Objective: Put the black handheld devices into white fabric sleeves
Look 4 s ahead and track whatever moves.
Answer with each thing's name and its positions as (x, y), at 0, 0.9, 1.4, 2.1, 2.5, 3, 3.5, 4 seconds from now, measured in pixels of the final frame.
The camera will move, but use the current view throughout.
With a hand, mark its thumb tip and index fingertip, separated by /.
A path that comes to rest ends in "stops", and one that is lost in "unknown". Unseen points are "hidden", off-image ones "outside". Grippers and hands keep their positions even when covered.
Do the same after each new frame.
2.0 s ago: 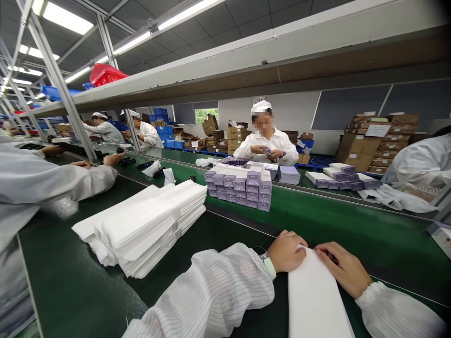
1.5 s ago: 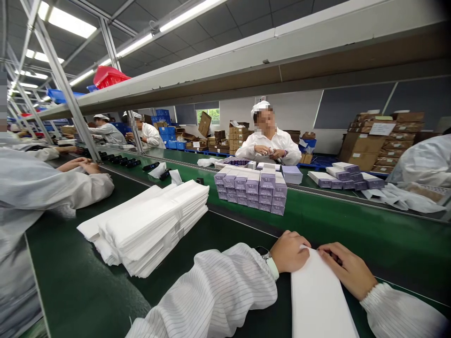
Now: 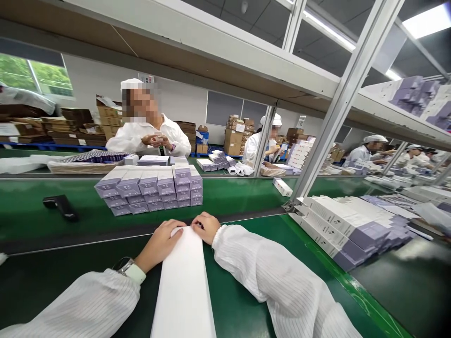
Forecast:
black handheld device: (61, 207) (61, 207) (61, 207) (61, 207) (61, 207) (61, 207) (61, 207) (175, 191)
white fabric sleeve: (184, 284) (184, 284) (187, 281) (189, 267) (202, 234) (195, 250) (183, 272) (181, 263)
right hand: (195, 226)/(193, 227) (191, 227)/(192, 227) (195, 219)/(196, 221) (192, 224)/(190, 220) (195, 221)/(192, 217) unknown

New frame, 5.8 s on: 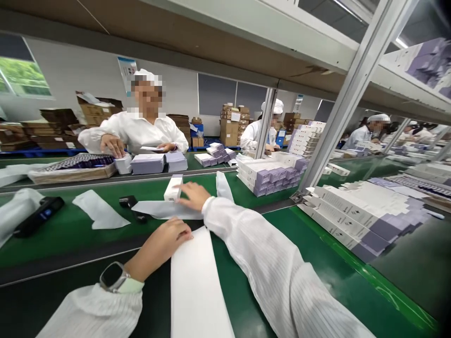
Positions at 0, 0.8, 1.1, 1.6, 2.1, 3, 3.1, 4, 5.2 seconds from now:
black handheld device: (133, 207) (133, 207) (163, 198) (198, 187) (201, 191) hidden hidden hidden hidden
black handheld device: (39, 216) (39, 216) (39, 216) (39, 216) (39, 216) (39, 216) (39, 216) (184, 169) hidden
white fabric sleeve: (197, 286) (197, 286) (197, 286) (197, 273) (203, 266) (220, 183) (223, 186) (294, 172) (294, 172)
white fabric sleeve: hidden hidden hidden hidden hidden (196, 274) (196, 274) (195, 268) (192, 251)
left hand: (193, 232)/(192, 236) (190, 236)/(185, 240) (188, 233)/(184, 240) (191, 230)/(186, 235) (193, 216)/(186, 223) (190, 236)/(185, 231) (190, 240)/(184, 239) (188, 227)/(183, 234) (172, 186)/(175, 189)
right hand: (178, 198)/(179, 184) (174, 196)/(174, 185) (172, 205)/(168, 190) (192, 193)/(199, 168) (198, 178)/(203, 170) (220, 174)/(223, 168) (222, 180)/(226, 173) (186, 185)/(192, 172) (188, 210)/(177, 204)

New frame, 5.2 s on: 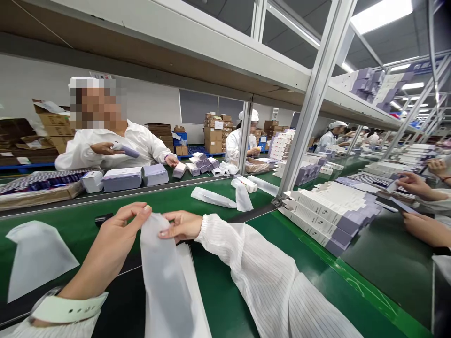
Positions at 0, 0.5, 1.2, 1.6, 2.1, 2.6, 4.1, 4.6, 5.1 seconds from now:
black handheld device: (104, 221) (104, 221) (174, 191) (186, 205) (173, 224) hidden hidden hidden hidden
black handheld device: hidden (52, 242) (52, 242) (52, 242) (52, 242) (52, 242) (189, 192) (177, 211) (157, 229)
white fabric sleeve: (166, 280) (194, 191) (234, 197) stops
white fabric sleeve: hidden (173, 288) (173, 288) (175, 294) (190, 288) (202, 199) (183, 209) stops
left hand: (148, 208)/(152, 210) (170, 254)/(162, 259) (171, 253)/(167, 256) (172, 253)/(168, 254) (167, 228)/(159, 239) (178, 245)/(175, 242) (165, 253)/(159, 264) (172, 253)/(168, 255) (159, 223)/(158, 235)
right hand: (165, 231)/(154, 225) (189, 191)/(189, 184) (169, 198)/(182, 181) (181, 212)/(191, 181) (168, 208)/(160, 226) (202, 168)/(199, 175) (191, 197)/(201, 180) (178, 202)/(187, 184) (167, 214)/(160, 226)

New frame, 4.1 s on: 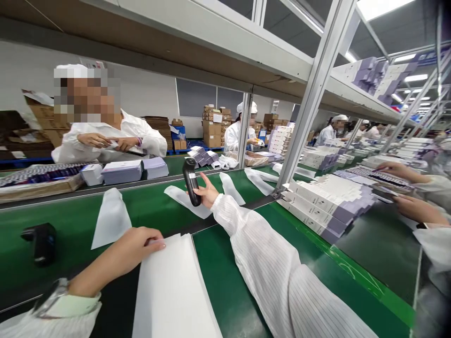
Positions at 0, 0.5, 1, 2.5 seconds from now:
black handheld device: (192, 181) (182, 196) (166, 211) hidden
white fabric sleeve: (173, 289) (180, 278) (181, 271) (184, 194)
left hand: (170, 241)/(164, 251) (176, 240)/(172, 243) (163, 212)/(162, 223) (178, 240)/(170, 246)
right hand: (193, 189)/(202, 172) (180, 193)/(188, 176) (170, 204)/(164, 215) (181, 185)/(183, 179)

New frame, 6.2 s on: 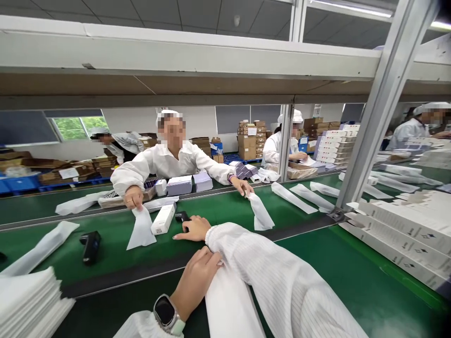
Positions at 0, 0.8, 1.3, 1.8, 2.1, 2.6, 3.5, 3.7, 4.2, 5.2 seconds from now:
black handheld device: (183, 221) (222, 217) (219, 218) hidden hidden hidden hidden hidden hidden hidden
black handheld device: (90, 246) (90, 246) (90, 246) (90, 246) (90, 246) (90, 246) (196, 205) (213, 206) (216, 228) hidden
white fabric sleeve: (231, 305) (236, 315) (234, 298) (230, 290) (234, 207) (244, 217) (304, 206) stops
white fabric sleeve: hidden hidden hidden hidden (232, 307) (232, 307) (232, 307) (228, 300) (231, 311) (207, 328)
left hand: (220, 261)/(221, 265) (222, 258)/(211, 263) (217, 236)/(215, 242) (202, 204)/(202, 208) (220, 244)/(218, 240) (222, 263)/(217, 260) (218, 253)/(214, 258) (218, 251)/(215, 256) (219, 257)/(216, 259) (201, 215)/(198, 229)
right hand: (179, 237)/(184, 231) (219, 217)/(224, 190) (215, 211)/(216, 206) (217, 252)/(195, 240) (231, 196)/(234, 191) (235, 200)/(241, 189) (201, 210)/(205, 198) (218, 208)/(227, 182) (220, 224)/(231, 192) (226, 241)/(199, 227)

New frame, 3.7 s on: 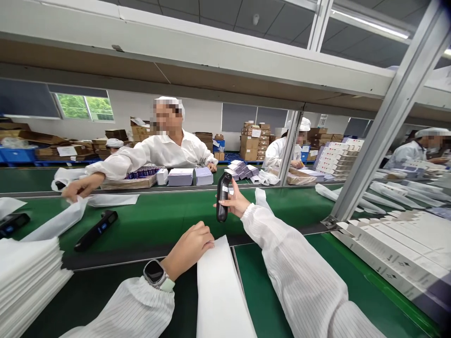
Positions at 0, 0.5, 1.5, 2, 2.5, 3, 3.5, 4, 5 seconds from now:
black handheld device: (224, 196) (228, 215) hidden hidden hidden hidden hidden hidden hidden
black handheld device: (97, 230) (97, 230) (97, 230) (97, 230) (97, 230) (190, 208) (235, 210) (239, 213) hidden
white fabric sleeve: (221, 289) (224, 298) (229, 288) (247, 205) (261, 208) stops
white fabric sleeve: hidden hidden hidden (219, 283) (219, 283) (219, 283) (223, 286) (229, 286) (248, 199)
left hand: (215, 243)/(212, 248) (216, 249)/(212, 251) (207, 205)/(202, 218) (216, 246)/(208, 243) (216, 247)/(207, 252) (215, 240)/(213, 245) (222, 241)/(216, 250) (225, 238)/(212, 246) (216, 234)/(212, 232)
right hand: (220, 203)/(230, 179) (220, 217)/(233, 189) (228, 233)/(201, 217) (243, 193)/(244, 192) (187, 225)/(183, 210) (192, 218)/(190, 207) (229, 201)/(235, 182) (224, 201)/(229, 189) (248, 190)/(249, 186)

